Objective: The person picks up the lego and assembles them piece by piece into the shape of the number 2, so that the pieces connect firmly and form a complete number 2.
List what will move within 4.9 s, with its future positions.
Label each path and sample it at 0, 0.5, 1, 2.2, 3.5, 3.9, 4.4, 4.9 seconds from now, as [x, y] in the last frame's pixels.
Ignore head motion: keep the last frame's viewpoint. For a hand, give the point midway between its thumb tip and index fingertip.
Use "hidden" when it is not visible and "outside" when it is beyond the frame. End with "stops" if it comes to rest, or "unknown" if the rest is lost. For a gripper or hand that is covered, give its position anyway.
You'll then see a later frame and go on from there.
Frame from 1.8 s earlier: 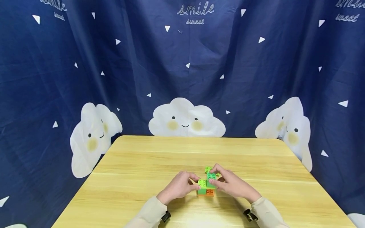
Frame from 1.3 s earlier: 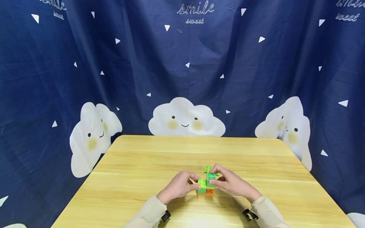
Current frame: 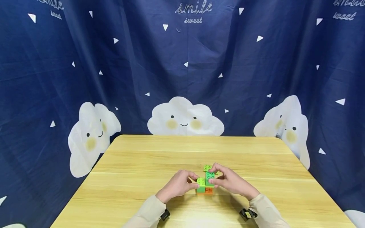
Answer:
right hand: [209, 180] [209, 179] [207, 177] [213, 159] [211, 170] [211, 171] [211, 171] [210, 167]

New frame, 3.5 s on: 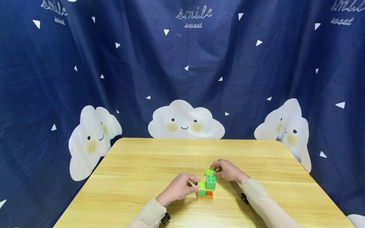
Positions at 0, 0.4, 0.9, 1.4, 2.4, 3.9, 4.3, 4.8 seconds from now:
lime green flat lego plate: [211, 172] [211, 172] [210, 172] [211, 168] [212, 165] [206, 175] stops
right hand: [211, 173] [212, 174] [211, 174] [211, 170] [212, 167] [206, 177] stops

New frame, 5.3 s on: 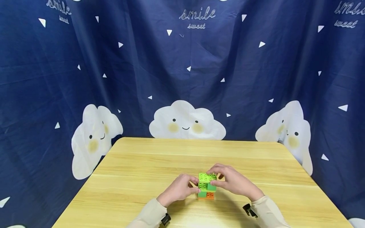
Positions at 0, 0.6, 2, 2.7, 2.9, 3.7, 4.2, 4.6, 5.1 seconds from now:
left hand: [201, 190] [201, 190] [201, 190] [201, 190] [201, 190] [199, 184] stops
right hand: [207, 180] [208, 181] [213, 181] [212, 181] [211, 180] [214, 177] [215, 180] [214, 181] [213, 183]

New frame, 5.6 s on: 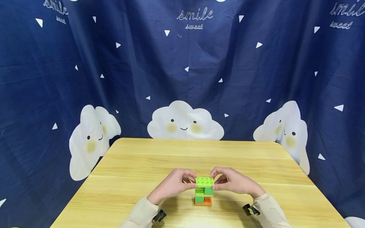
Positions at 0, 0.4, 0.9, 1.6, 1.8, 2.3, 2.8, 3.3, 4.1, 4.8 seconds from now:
green square lego brick: [209, 191] [208, 190] [208, 185] [206, 181] stops
lime green flat lego plate: [205, 182] [204, 180] [204, 176] [202, 173] [202, 172] [202, 171] [202, 171] [201, 172] [201, 173] [200, 175]
left hand: [197, 184] [197, 183] [196, 178] [195, 176] [195, 177] [195, 177] [195, 178] [194, 181] stops
right hand: [211, 185] [211, 184] [209, 177] [208, 175] [207, 175] [208, 173] [208, 175] [207, 178] [207, 180] [206, 182]

